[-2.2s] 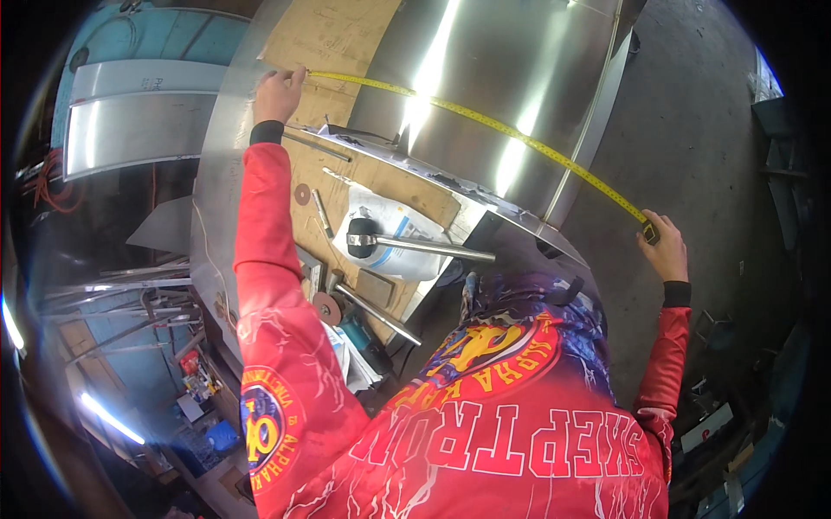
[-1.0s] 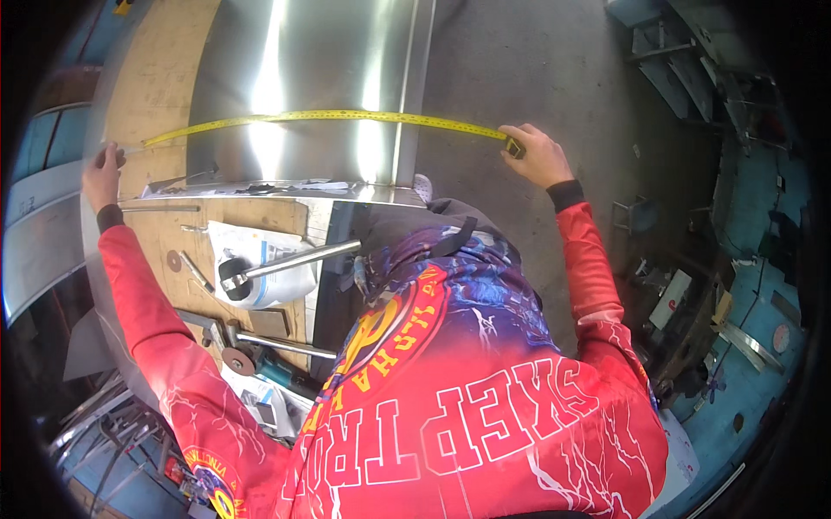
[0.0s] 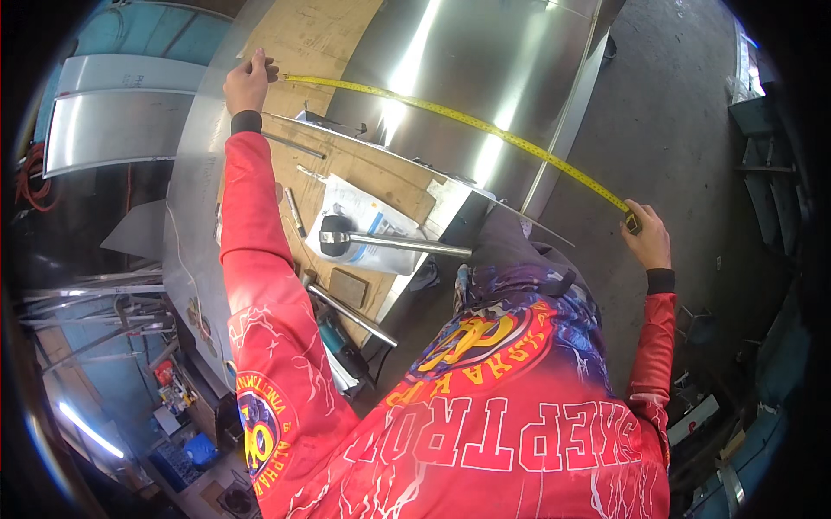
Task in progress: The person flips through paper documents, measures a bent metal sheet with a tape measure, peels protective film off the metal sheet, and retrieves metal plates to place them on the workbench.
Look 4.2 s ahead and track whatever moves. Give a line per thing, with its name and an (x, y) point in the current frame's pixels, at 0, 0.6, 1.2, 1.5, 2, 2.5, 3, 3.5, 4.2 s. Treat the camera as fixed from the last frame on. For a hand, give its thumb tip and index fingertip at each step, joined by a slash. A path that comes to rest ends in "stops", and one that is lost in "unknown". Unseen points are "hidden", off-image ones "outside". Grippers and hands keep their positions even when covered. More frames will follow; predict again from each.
yellow and black tape measure: (617, 226) (600, 231) (560, 146) (498, 145) stops
left hand: (262, 49)/(270, 62) (259, 52)/(269, 65) (273, 54)/(277, 69) (274, 57)/(275, 70) (272, 71)/(269, 80) (292, 34)/(291, 32) unknown

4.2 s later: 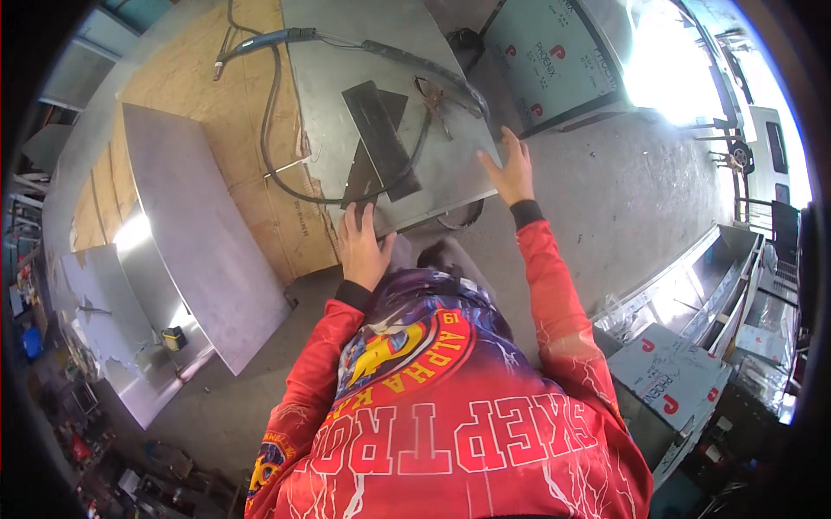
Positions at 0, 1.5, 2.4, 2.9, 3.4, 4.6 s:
left hand: (392, 234)/(371, 207) (357, 177)/(336, 172) (331, 264)/(339, 255) (332, 260)/(338, 254) (341, 260)/(348, 253) (393, 311)/(387, 310)
right hand: (482, 155)/(505, 129) (485, 107)/(485, 98) (494, 172)/(502, 152) (489, 165)/(501, 168) (481, 149)/(495, 157) (445, 187)/(448, 186)

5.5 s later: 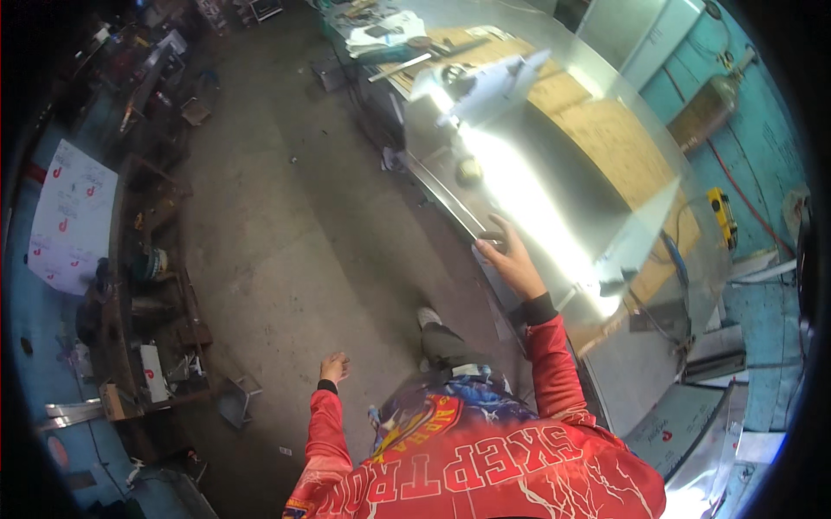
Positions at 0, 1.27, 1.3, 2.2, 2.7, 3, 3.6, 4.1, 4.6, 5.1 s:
yellow and black tape measure: (469, 171) hidden hidden (303, 5) (284, 15) (286, 15) (310, 7) (327, 10) (385, 7) (382, 9)
power strip on a wooden block: hidden (357, 8) (357, 8) (357, 8) (356, 4) (377, 5) (407, 11) stops
locking C-clamp pliers: hidden (388, 13) (388, 13) (388, 13) (388, 13) (392, 8) (420, 15) stops
left hand: (343, 353)/(344, 352) (289, 98)/(291, 101) (292, 89)/(295, 93) (310, 8)/(320, 17) (288, 9)/(296, 13) (289, 9)/(296, 14) (317, 1)/(324, 7) (325, 10)/(345, 12) (381, 11)/(394, 8) (378, 13)/(391, 10)
right hand: (481, 245)/(490, 221) (456, 304)/(474, 321) (413, 293)/(431, 306) (312, 6)/(315, 5) (333, 20)/(343, 14) (355, 23)/(370, 18) (332, 5)/(336, 8) (322, 15)/(326, 18) (328, 29)/(328, 38) (327, 30)/(327, 37)

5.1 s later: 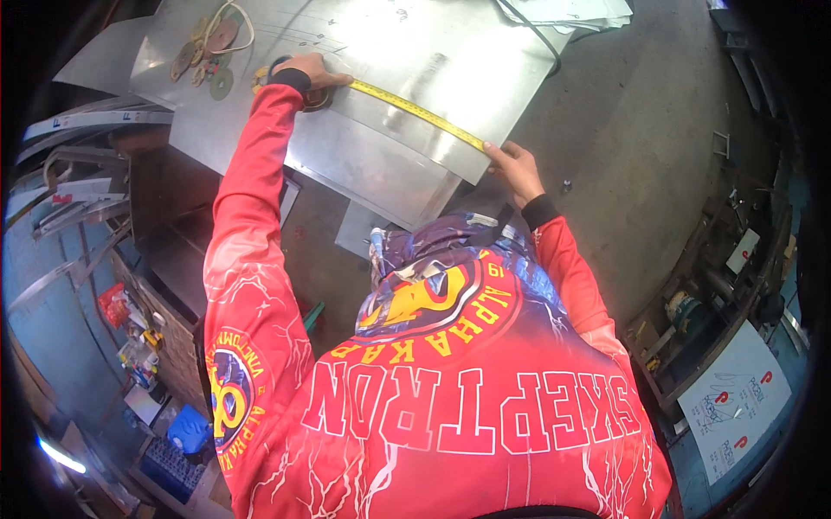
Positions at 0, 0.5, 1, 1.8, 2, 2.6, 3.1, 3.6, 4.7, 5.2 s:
yellow and black tape measure: (325, 83) (332, 76) (363, 101) (584, 143) (618, 91) outside hidden outside hidden hidden
left hand: (348, 81)/(313, 75) (355, 73)/(319, 67) (395, 106)/(365, 90) (613, 121)/(592, 102) (638, 73)/(624, 58) outside unknown
right hand: (486, 145)/(486, 149) (486, 137)/(490, 144) (525, 161)/(529, 155) (686, 209)/(700, 208) (704, 204)/(707, 201) (734, 148)/(731, 145) (738, 112)/(735, 111) unknown

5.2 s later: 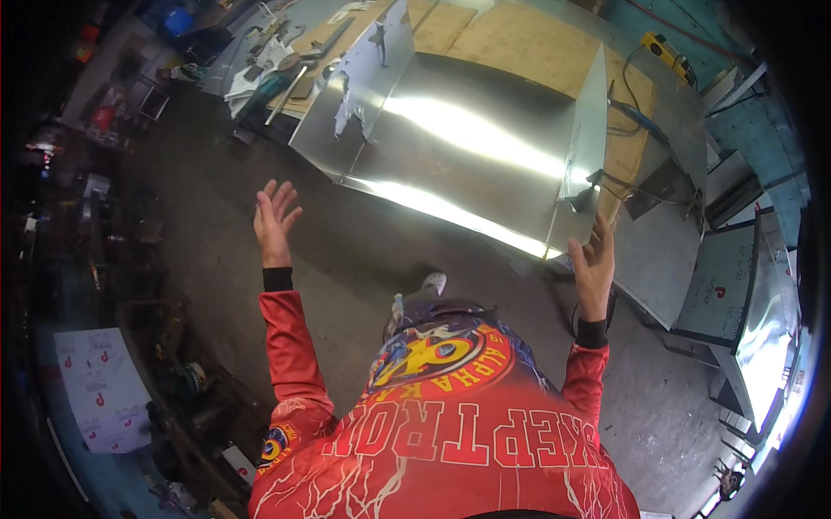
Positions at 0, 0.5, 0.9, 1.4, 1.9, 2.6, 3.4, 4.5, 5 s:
bent stainless steel sheet: (467, 149) (465, 142) (468, 140) (465, 135) (477, 138) (480, 141) (473, 132) (476, 144) (476, 144)
left hand: (258, 193)/(276, 182) (296, 150)/(293, 139) (311, 147)/(311, 150) (316, 78)/(320, 82) (365, 48)/(350, 51) (351, 46)/(344, 39) (368, 42)/(359, 40) (388, 28)/(389, 22) (497, 340)/(578, 323)
right hand: (571, 241)/(598, 213) (578, 238)/(602, 220) (580, 245)/(596, 240) (615, 148)/(637, 154) (602, 119)/(612, 115) (584, 110)/(603, 101) (605, 116)/(615, 106) (616, 189)/(621, 185) (548, 475)/(573, 482)

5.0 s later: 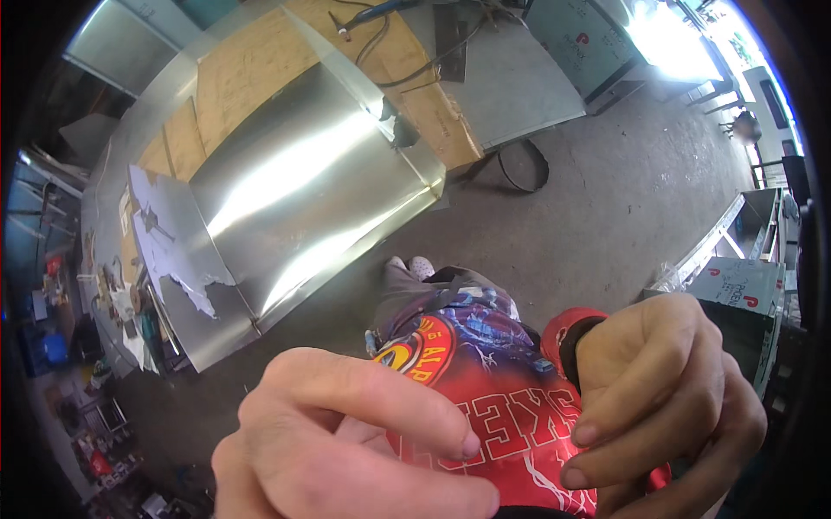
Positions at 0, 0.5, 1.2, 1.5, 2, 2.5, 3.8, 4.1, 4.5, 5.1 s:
bent stainless steel sheet: (305, 195) (305, 195) (305, 195) (305, 195) (305, 195) (304, 182) (289, 140) (214, 148) (214, 148) (274, 185)
pale printed protective film: (348, 71) (348, 71) (348, 71) (348, 71) (348, 71) (410, 76) (137, 164) hidden hidden hidden
torn white protective film: (175, 240) (175, 240) (175, 240) (175, 240) (175, 240) (175, 240) (175, 240) (175, 240) (175, 240) (227, 253)
left hand: outside outside outside/(199, 492) (257, 303)/(247, 276) (405, 137)/(359, 115) (434, 118)/(433, 113) (144, 119)/(145, 123) (205, 55)/(223, 49) (128, 214)/(120, 195) (213, 317)/(213, 315)
right hand: outside (624, 511)/(645, 510) unknown

